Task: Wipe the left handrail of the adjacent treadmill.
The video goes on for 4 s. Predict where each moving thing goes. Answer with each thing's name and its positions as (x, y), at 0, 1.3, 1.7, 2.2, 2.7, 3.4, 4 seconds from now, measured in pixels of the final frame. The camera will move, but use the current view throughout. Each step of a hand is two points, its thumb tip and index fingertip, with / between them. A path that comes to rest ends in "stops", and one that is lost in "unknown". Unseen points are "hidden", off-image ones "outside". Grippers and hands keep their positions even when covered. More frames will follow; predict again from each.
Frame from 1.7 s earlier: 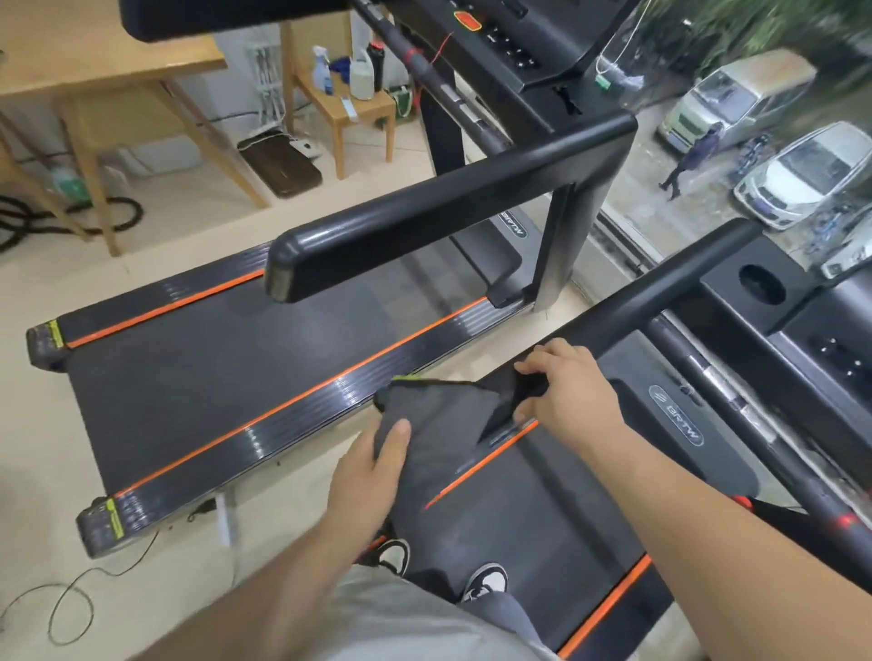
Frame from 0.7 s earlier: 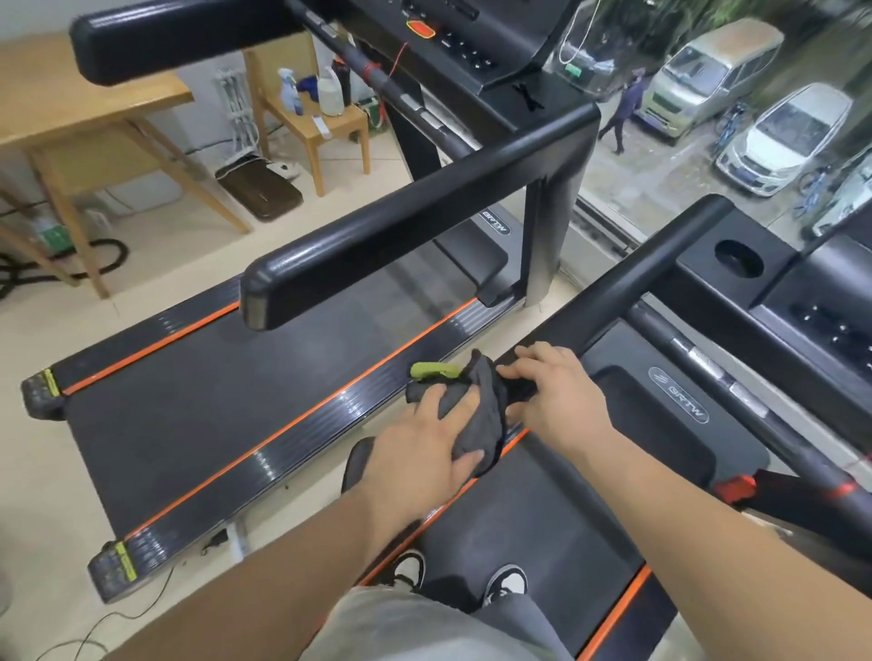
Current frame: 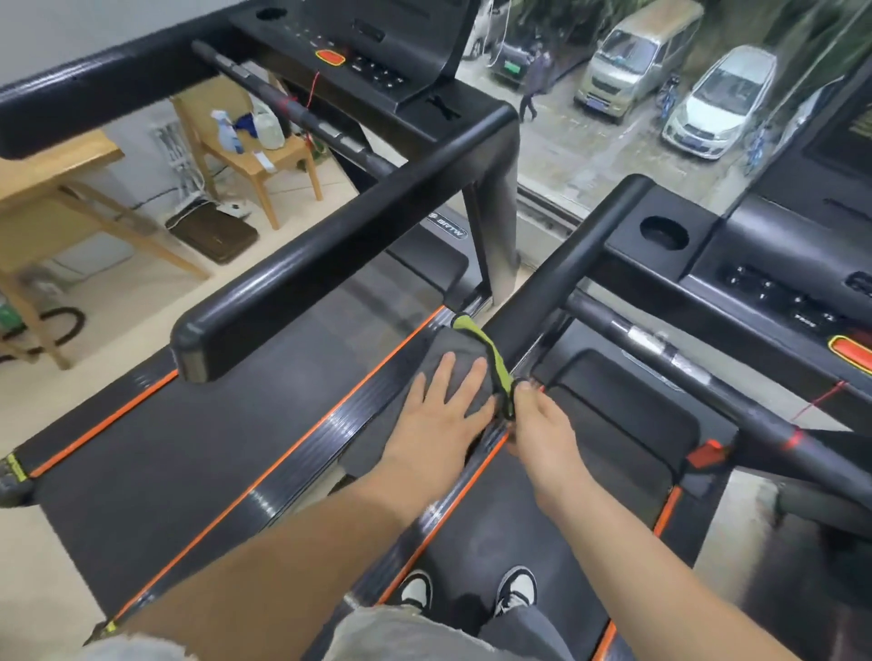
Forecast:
gray and green cleaning cloth: (463, 365) (385, 490) (450, 408) (493, 382) (526, 319) (457, 425) (454, 401)
left hand: (461, 439)/(497, 390) (327, 427)/(339, 425) (383, 402)/(389, 387) (433, 369)/(453, 338) (489, 330)/(501, 303) (391, 420)/(413, 383) (326, 454)/(343, 424)
right hand: (518, 382)/(497, 409) (298, 545)/(365, 511) (424, 352)/(489, 381) (453, 355)/(470, 393) (527, 263)/(522, 318) (419, 405)/(462, 435) (436, 368)/(505, 397)

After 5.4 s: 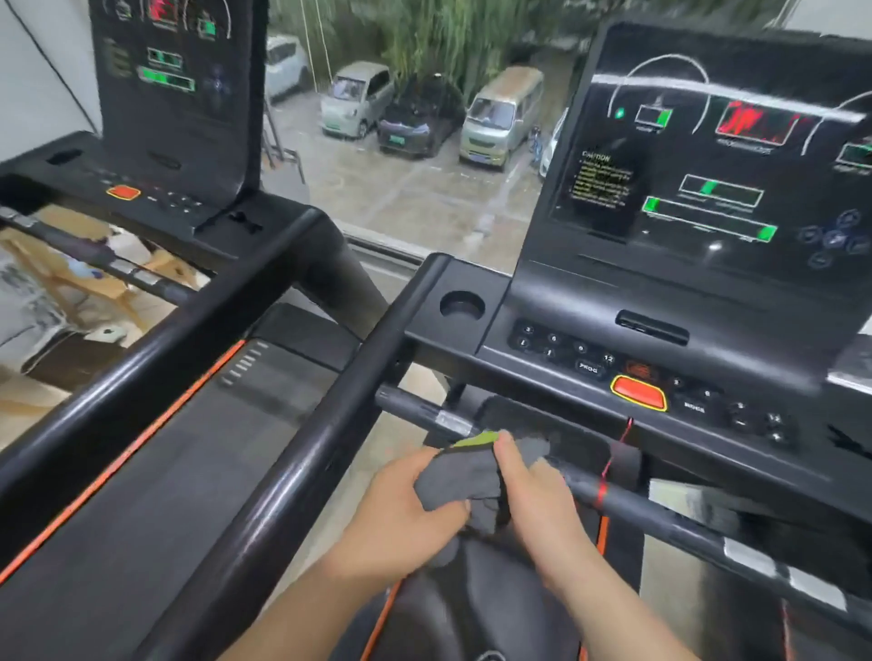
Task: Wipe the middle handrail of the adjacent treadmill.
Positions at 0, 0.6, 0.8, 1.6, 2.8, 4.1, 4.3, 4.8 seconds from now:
gray and green cleaning cloth: (470, 477) (433, 402) (434, 408) (444, 408) (423, 395) (491, 439) (572, 488) (538, 470)
left hand: (452, 506)/(461, 484) (438, 430)/(429, 395) (433, 413)/(428, 393) (437, 397)/(428, 393) (426, 391)/(425, 384) (479, 449)/(498, 417) (555, 496)/(570, 463) (534, 482)/(547, 451)
right hand: (498, 429)/(479, 462) (488, 408)/(492, 413) (494, 417)/(496, 410) (516, 474)/(537, 433) (484, 454)/(510, 443) (636, 520)/(640, 503) (642, 519)/(635, 496) (646, 518)/(643, 503)

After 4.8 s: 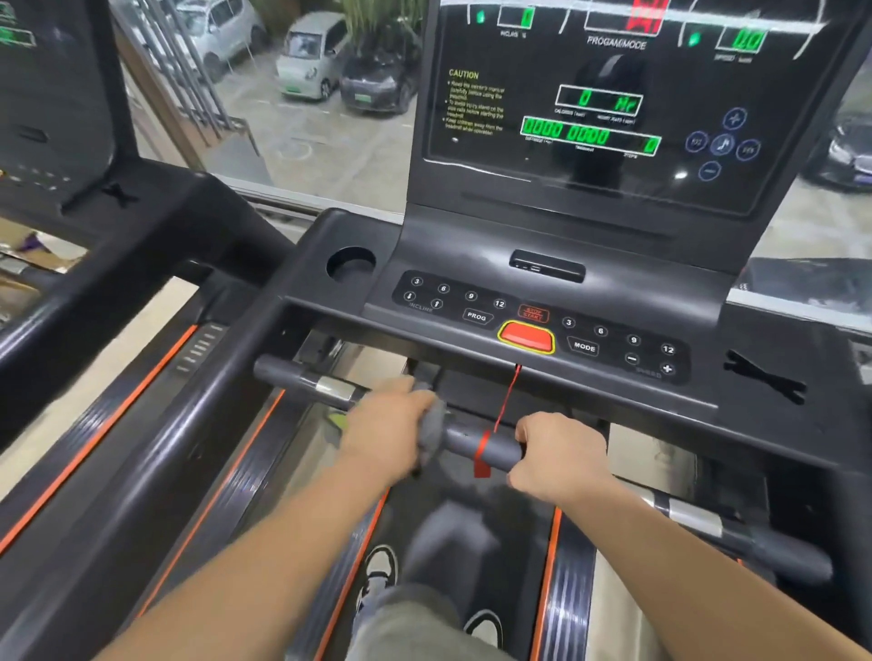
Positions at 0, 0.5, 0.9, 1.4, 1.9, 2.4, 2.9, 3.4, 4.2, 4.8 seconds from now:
gray and green cleaning cloth: (422, 429) (469, 443) (468, 430) (473, 451) (330, 396) (326, 396) (330, 398) (308, 387) (453, 423) (546, 462)
left hand: (417, 443)/(433, 409) (444, 447)/(464, 414) (428, 465)/(466, 409) (445, 452)/(460, 422) (303, 415)/(333, 366) (306, 389)/(340, 366) (311, 376)/(340, 364) (306, 346)/(307, 365) (460, 417)/(459, 411) (569, 497)/(557, 459)
right hand: (527, 468)/(527, 453) (527, 470)/(528, 458) (531, 471)/(530, 461) (533, 470)/(528, 458) (458, 461)/(474, 401) (419, 433)/(435, 417) (409, 437)/(433, 417) (412, 435)/(430, 414) (578, 502)/(594, 454) (679, 532)/(678, 500)

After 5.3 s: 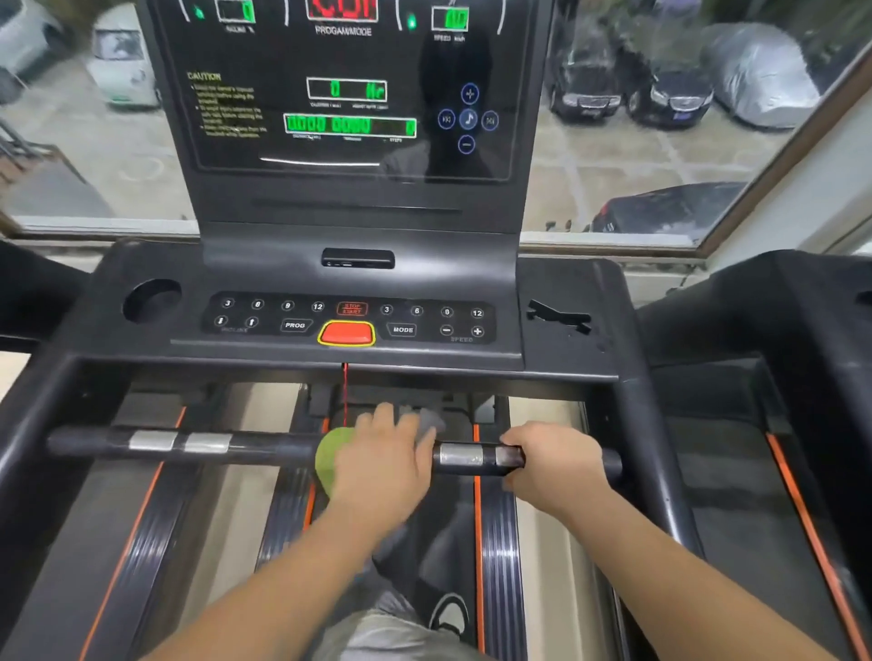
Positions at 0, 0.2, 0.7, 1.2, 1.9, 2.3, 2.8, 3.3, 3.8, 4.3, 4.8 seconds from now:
gray and green cleaning cloth: (381, 447) (395, 444) (408, 447) (386, 446) (407, 473) (455, 442) (429, 440) (473, 448) (576, 457) (573, 473) (586, 479)
left hand: (422, 443)/(407, 433) (409, 474)/(406, 440) (423, 495)/(423, 448) (435, 420)/(428, 412) (427, 462)/(420, 444) (428, 506)/(450, 426) (421, 483)/(421, 430) (462, 478)/(460, 437) (513, 504)/(589, 454) (608, 461)/(582, 455) (620, 470)/(586, 453)
right hand: (513, 468)/(521, 459) (517, 469)/(520, 462) (522, 467)/(528, 462) (517, 471)/(513, 458) (518, 470)/(521, 463) (519, 471)/(526, 464) (516, 474)/(517, 461) (615, 469)/(660, 454) (631, 462)/(671, 446) (640, 461)/(675, 448) (640, 460)/(673, 446)

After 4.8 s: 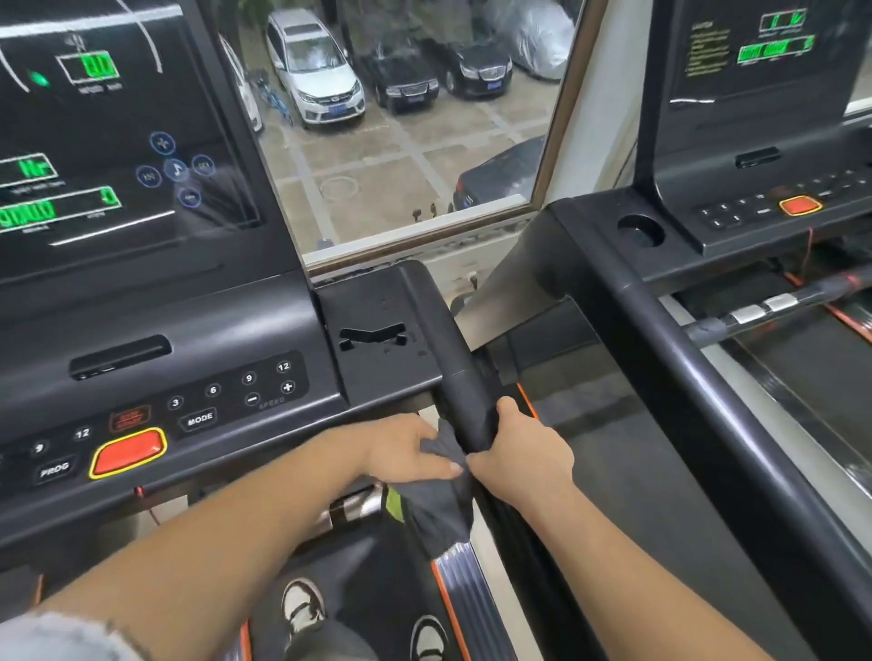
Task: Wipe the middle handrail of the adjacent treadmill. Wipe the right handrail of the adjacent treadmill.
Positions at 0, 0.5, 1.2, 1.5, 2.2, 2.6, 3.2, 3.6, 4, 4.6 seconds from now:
gray and green cleaning cloth: (436, 493) (446, 445) (362, 502) (278, 541) (252, 557) (347, 654) (385, 579) (340, 572) (380, 418) (422, 459)
left hand: (463, 470)/(430, 466) (438, 482)/(434, 444) (359, 528)/(348, 495) (260, 539)/(245, 542) (242, 606)/(232, 541) (317, 615)/(328, 612) (376, 563)/(385, 553) (339, 567)/(332, 573) (379, 445)/(392, 437) (433, 513)/(434, 463)
right hand: (479, 451)/(501, 425) (478, 447)/(500, 424) (471, 464)/(501, 420) (402, 514)/(408, 496) (402, 489)/(400, 478) (379, 515)/(394, 500) (375, 511)/(389, 493) (405, 492)/(383, 478) (477, 458)/(498, 441) (482, 452)/(503, 438)

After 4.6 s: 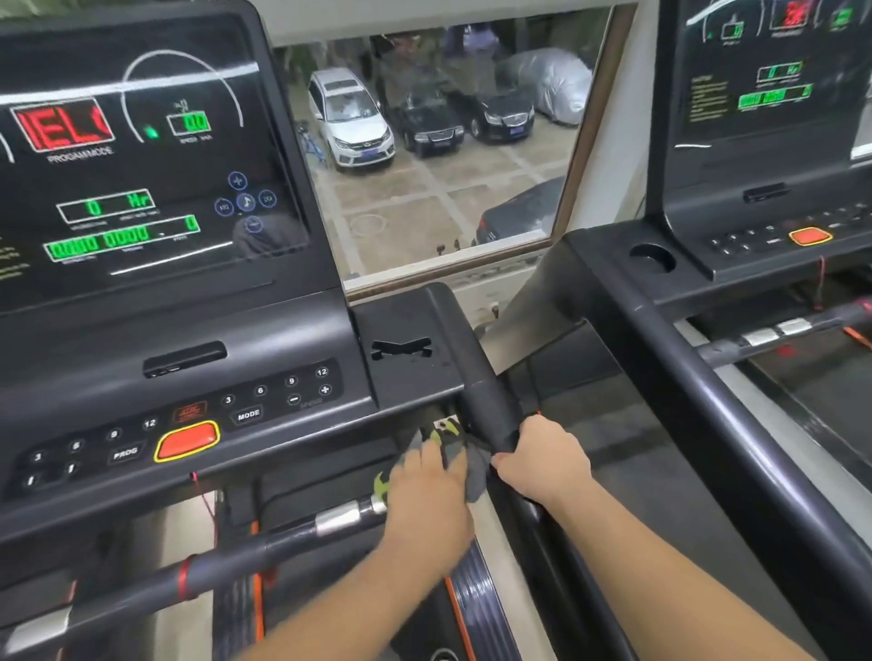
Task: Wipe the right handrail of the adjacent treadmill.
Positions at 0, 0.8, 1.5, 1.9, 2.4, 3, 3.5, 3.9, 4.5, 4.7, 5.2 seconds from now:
gray and green cleaning cloth: (443, 461) (391, 296) (425, 338) (423, 297) (426, 337) (420, 340) (449, 332) (383, 285) (432, 340) (437, 346) (395, 296)
left hand: (452, 510)/(455, 466) (388, 335)/(394, 310) (436, 382)/(439, 383) (432, 318)/(436, 311) (432, 378)/(427, 368) (435, 363)/(435, 357) (441, 335)/(453, 332) (382, 268)/(391, 270) (420, 357)/(449, 342) (437, 346)/(448, 334) (400, 316)/(405, 307)
right hand: (499, 454)/(519, 442) (436, 394)/(477, 351) (445, 390)/(472, 334) (448, 392)/(474, 336) (444, 390)/(474, 329) (445, 390)/(474, 338) (447, 392)/(475, 333) (450, 392)/(475, 340) (447, 393)/(475, 335) stops

